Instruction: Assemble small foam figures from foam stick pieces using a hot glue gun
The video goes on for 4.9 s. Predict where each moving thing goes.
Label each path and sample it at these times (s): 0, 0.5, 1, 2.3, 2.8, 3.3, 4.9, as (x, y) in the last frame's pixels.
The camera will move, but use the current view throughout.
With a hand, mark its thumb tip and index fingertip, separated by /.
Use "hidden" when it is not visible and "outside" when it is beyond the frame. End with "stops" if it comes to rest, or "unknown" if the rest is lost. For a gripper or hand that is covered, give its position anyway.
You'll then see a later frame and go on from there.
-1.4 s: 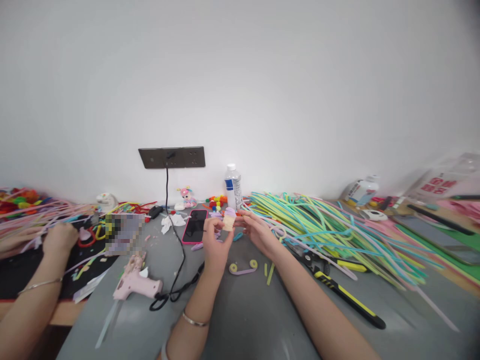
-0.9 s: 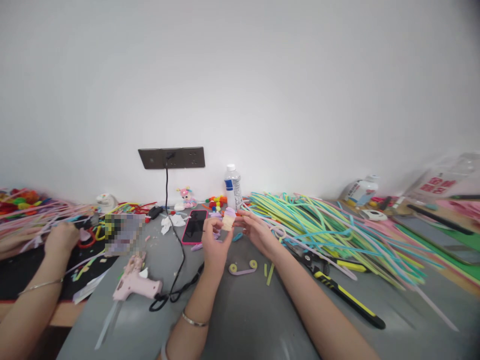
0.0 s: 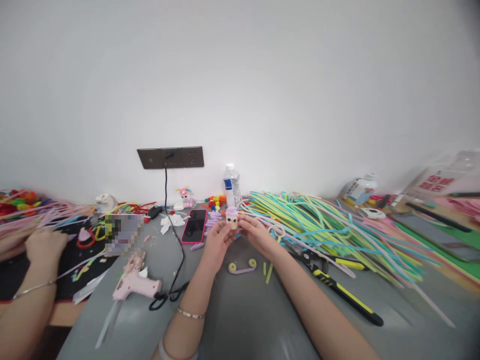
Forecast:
small cream figure with purple hair: (232, 218) (237, 214) (235, 221) (242, 226) (239, 217) (235, 218) (219, 263)
left hand: (234, 223)/(229, 225) (233, 224)/(231, 225) (228, 222)/(225, 217) (240, 233)/(236, 226) (226, 222)/(221, 212) (234, 226)/(230, 219) (219, 271)/(213, 275)
right hand: (238, 221)/(234, 219) (239, 220)/(235, 219) (242, 218)/(240, 226) (244, 216)/(244, 224) (241, 221)/(241, 220) (237, 226)/(240, 223) (346, 302)/(345, 287)

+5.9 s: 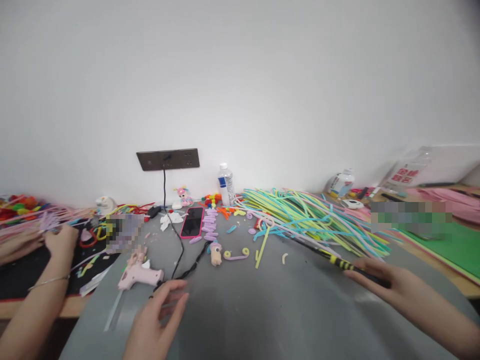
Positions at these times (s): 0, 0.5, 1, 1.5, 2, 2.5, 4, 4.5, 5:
black and yellow pliers: (336, 260) (342, 246) (345, 259) (337, 269) (310, 257) (315, 260) (269, 245) (276, 275) (283, 280)
small purple coiled piece: (250, 215) (250, 215) (250, 215) (249, 210) (230, 211) (236, 244) (236, 260) (228, 258) (232, 266)
left hand: (186, 296)/(185, 288) (198, 243)/(200, 244) (233, 212)/(230, 212) (252, 215)/(248, 216) (231, 219)/(228, 218) (240, 245)/(232, 247) (242, 260)/(236, 256) (239, 263)/(225, 255) (246, 272)/(231, 257)
right hand: (347, 267)/(369, 265) (362, 268)/(350, 269) (354, 290)/(349, 262) (332, 280)/(329, 263) (315, 274)/(313, 253) (309, 274)/(304, 262) (255, 259)/(253, 255) (292, 292)/(275, 270) (302, 294)/(280, 271)

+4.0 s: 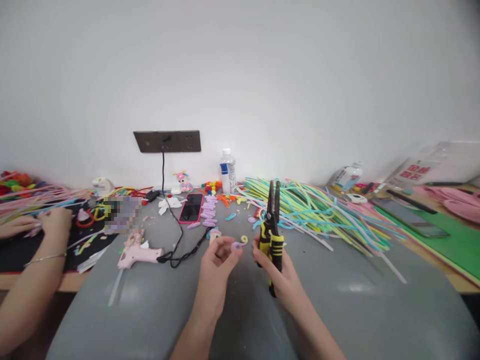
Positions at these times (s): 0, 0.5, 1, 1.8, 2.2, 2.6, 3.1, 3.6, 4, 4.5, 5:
black and yellow pliers: (271, 234) (274, 263) (281, 268) (280, 271) (277, 254) (281, 247) (280, 251) (287, 251) (298, 242) stops
small purple coiled piece: (236, 247) (229, 244) (234, 253) (239, 258) (241, 241) (234, 236) (247, 214) stops
tiny purple snippet: hidden hidden hidden hidden hidden hidden hidden (241, 222) (242, 231) (252, 244) (243, 246)
left hand: (242, 247)/(235, 242) (239, 250)/(224, 242) (246, 259)/(230, 244) (249, 268)/(243, 252) (251, 244)/(238, 231) (244, 237)/(235, 230) (256, 228)/(253, 234) (245, 217)/(238, 219) (242, 228)/(239, 231) (257, 244)/(252, 252) (245, 246)/(240, 253)
right hand: (256, 247)/(253, 242) (289, 280)/(274, 258) (299, 282)/(279, 259) (301, 287)/(277, 266) (288, 268)/(274, 251) (294, 264)/(280, 247) (296, 264)/(284, 247) (300, 268)/(291, 250) (300, 251)/(303, 235) (256, 247)/(255, 249) (256, 242)/(252, 247)

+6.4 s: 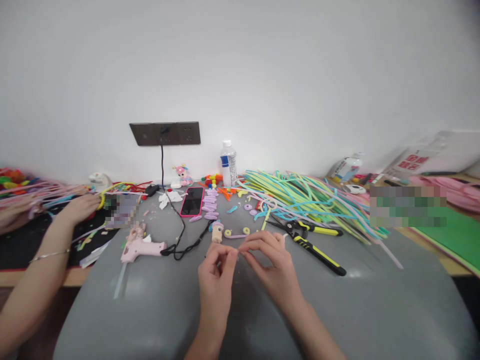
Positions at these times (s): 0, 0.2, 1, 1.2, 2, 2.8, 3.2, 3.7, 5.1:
small cream figure with purple hair: (217, 232) (217, 232) (217, 232) (217, 232) (218, 231) (124, 235) (103, 241) (104, 241) (193, 203)
pink hot glue gun: (139, 246) (139, 246) (139, 246) (139, 246) (139, 246) hidden hidden (179, 209) (243, 215)
tiny purple snippet: (238, 251) (236, 254) (227, 262) hidden hidden (211, 260) stops
left hand: (235, 249)/(238, 260) (231, 250)/(236, 261) (220, 261)/(225, 263) (219, 261)/(223, 262) (220, 234)/(219, 235) (145, 242)/(134, 242) (132, 249)/(123, 257) (122, 248)/(126, 244) (199, 212)/(193, 214)
right hand: (244, 248)/(241, 254) (244, 248)/(239, 255) (244, 255)/(240, 255) (250, 250)/(246, 250) (247, 259)/(242, 255) (134, 258)/(130, 250) unknown

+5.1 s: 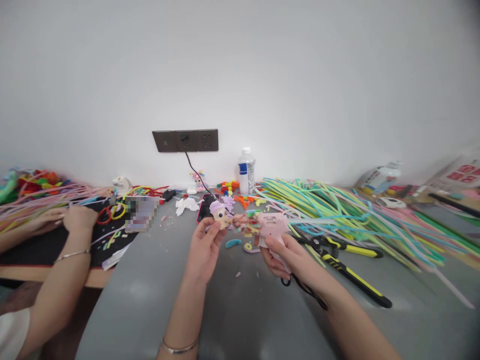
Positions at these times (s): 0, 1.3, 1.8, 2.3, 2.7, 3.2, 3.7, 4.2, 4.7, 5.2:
small cream figure with purple hair: (220, 214) (198, 226) (197, 261) (197, 299) (211, 286) (223, 240) (245, 215) (261, 196) stops
pink hot glue gun: (271, 229) (259, 202) (158, 226) (161, 233) stops
tiny purple snippet: (238, 274) (238, 274) (238, 274) (238, 274) (241, 276) (245, 266) (278, 182) (275, 191) stops
left hand: (220, 221)/(214, 223) (200, 229)/(197, 230) unknown
right hand: (263, 236)/(263, 254) (256, 204)/(241, 215) (168, 233)/(164, 226) (236, 240)/(232, 242) (242, 276)/(240, 275) (246, 265)/(246, 268) (273, 187)/(273, 192) (270, 197)/(270, 202) (269, 201)/(268, 206) (271, 200)/(274, 200)

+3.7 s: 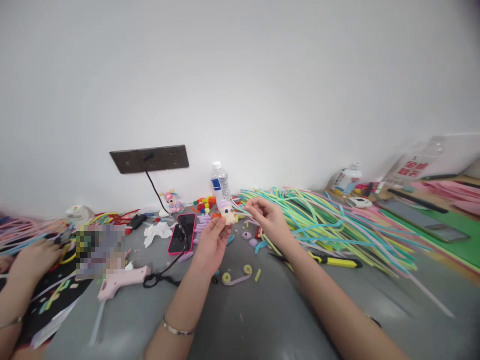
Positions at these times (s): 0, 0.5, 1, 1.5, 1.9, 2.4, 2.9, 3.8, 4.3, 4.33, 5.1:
small cream figure with purple hair: (216, 245) (235, 218) stops
tiny purple snippet: (245, 207) (244, 220) (242, 224) (244, 221) hidden hidden hidden hidden hidden hidden hidden
right hand: (244, 208)/(246, 213) (244, 219)/(245, 224) (243, 223)/(243, 229) (245, 221)/(248, 222) (241, 225)/(259, 228) stops

